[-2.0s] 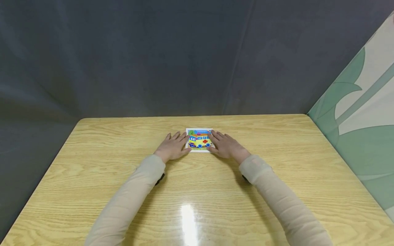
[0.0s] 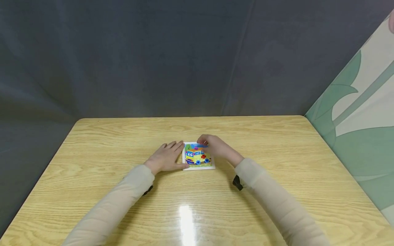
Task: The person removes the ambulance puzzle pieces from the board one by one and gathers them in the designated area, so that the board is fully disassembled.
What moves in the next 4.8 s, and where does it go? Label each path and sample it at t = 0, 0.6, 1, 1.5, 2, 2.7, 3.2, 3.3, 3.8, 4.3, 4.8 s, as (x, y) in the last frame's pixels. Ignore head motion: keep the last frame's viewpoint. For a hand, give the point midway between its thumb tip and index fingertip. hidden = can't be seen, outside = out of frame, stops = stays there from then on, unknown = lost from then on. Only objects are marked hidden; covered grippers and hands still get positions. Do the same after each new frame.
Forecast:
right hand: (204, 147) (195, 148) (195, 149) (195, 149) (195, 148) (195, 148) (195, 148) (195, 148) (195, 147) (195, 142) (196, 142)

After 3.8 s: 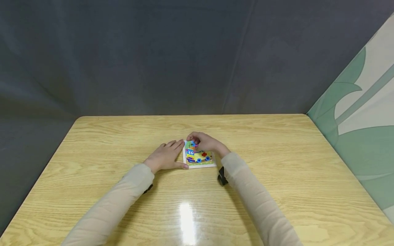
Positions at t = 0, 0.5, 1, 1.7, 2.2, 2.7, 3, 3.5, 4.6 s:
green tree puzzle piece: (190, 146) (190, 145) (190, 144) (190, 144) (190, 144) (190, 144) (191, 144) (191, 144) (213, 135)
right hand: (196, 146) (196, 140) (196, 141) (197, 141) (197, 141) (197, 141) (197, 142) (197, 141) (220, 132)

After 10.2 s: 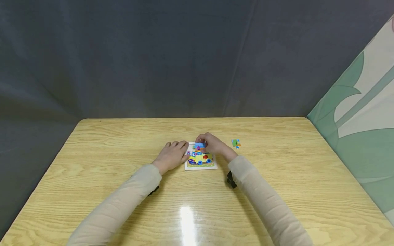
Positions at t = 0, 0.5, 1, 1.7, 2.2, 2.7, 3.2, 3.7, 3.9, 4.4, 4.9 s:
blue puzzle piece with red siren: (199, 146) (200, 146) (199, 146) (199, 145) (203, 140) (219, 135) (240, 135) (250, 138) (252, 139) (253, 142) (254, 143)
right hand: (203, 148) (203, 148) (202, 147) (205, 144) (211, 139) (228, 134) (248, 133) (260, 137) (262, 138) (264, 141) (265, 140)

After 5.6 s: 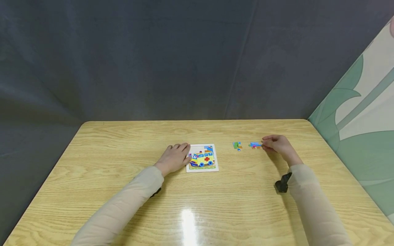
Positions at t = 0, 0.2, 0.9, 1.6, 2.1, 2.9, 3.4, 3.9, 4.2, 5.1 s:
blue and orange corner puzzle piece: (209, 149) (209, 149) (209, 149) (209, 149) (209, 149) (210, 148) (209, 148) (211, 145) (220, 140) (252, 135)
right hand: (267, 141) (260, 137) (223, 139) (214, 148) (214, 150) (213, 149) (213, 149) (218, 144) (227, 140) (259, 134)

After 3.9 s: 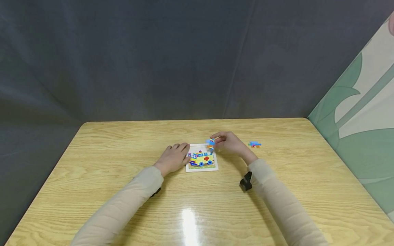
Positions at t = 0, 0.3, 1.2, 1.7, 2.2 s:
blue and orange corner puzzle piece: (211, 144) (219, 139) (251, 134) (265, 137) hidden
right hand: (217, 143) (226, 139) (258, 133) (273, 136) unknown

